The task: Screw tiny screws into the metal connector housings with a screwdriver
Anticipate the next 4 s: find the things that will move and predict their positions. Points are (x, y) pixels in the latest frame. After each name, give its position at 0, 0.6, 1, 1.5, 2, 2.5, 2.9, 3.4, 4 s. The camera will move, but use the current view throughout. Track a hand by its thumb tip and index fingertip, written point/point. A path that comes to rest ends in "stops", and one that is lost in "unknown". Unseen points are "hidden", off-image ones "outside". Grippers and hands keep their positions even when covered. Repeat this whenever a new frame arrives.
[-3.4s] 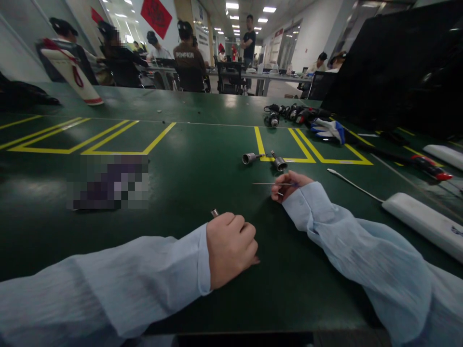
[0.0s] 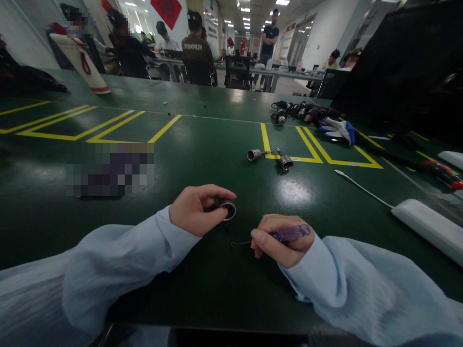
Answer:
purple-handled screwdriver: (275, 237) (281, 214) (272, 241) (266, 253) (267, 257) (288, 227) (268, 219) (274, 218) (288, 211)
tiny dark washer: (233, 245) (235, 236) hidden hidden hidden hidden hidden hidden hidden
tiny screw: (228, 228) (228, 228) (228, 228) (228, 228) (228, 228) (228, 228) (230, 226) (233, 222) (236, 216)
right hand: (253, 233)/(255, 254) (268, 204)/(265, 225) (253, 239)/(244, 240) (243, 245)/(237, 245) (244, 246)/(238, 246) (265, 223)/(258, 235) (251, 215)/(247, 227) (255, 212)/(250, 223) (280, 206)/(272, 215)

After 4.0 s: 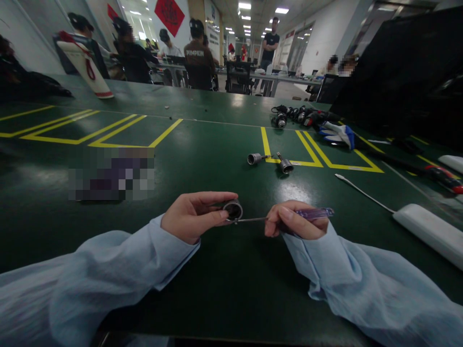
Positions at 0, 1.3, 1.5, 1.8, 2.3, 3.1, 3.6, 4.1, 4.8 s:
purple-handled screwdriver: (288, 216) (263, 268) (265, 260) (265, 262) (267, 260) (266, 255) stops
metal connector housing: (231, 210) (232, 219) (233, 220) (231, 218) stops
left hand: (231, 216)/(237, 197) (232, 219)/(240, 210) stops
right hand: (280, 211)/(272, 221) (242, 254)/(237, 249) (251, 255)/(241, 255) (259, 258)/(246, 265) (259, 257)/(249, 257) (257, 255)/(248, 255) (258, 258)/(246, 257) (259, 254)/(247, 253) (257, 255)/(244, 252)

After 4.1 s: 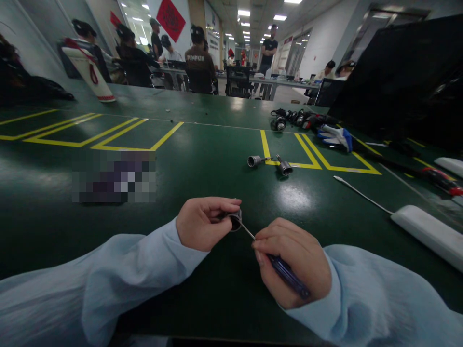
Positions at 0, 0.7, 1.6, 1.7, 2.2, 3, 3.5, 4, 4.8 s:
purple-handled screwdriver: (271, 256) (270, 257) (256, 166) (256, 166) (255, 165) (263, 176) (257, 177) (256, 182) (253, 179)
metal connector housing: (234, 220) (234, 220) (191, 138) (191, 136) (195, 138) (224, 168) (218, 174) stops
left hand: (235, 220)/(243, 212) (235, 220)/(243, 212) (193, 144)/(190, 133) (194, 142)/(191, 132) (199, 144)/(197, 133) (230, 177)/(227, 164) (231, 183)/(223, 179) (229, 182)/(223, 180) (228, 179)/(221, 178)
right hand: (264, 256)/(253, 256) (262, 257)/(249, 254) (250, 165)/(247, 165) (251, 166)/(248, 165) (251, 166)/(248, 164) (251, 171)/(248, 179) (247, 172)/(243, 179) (245, 177)/(242, 184) (246, 174)/(244, 179)

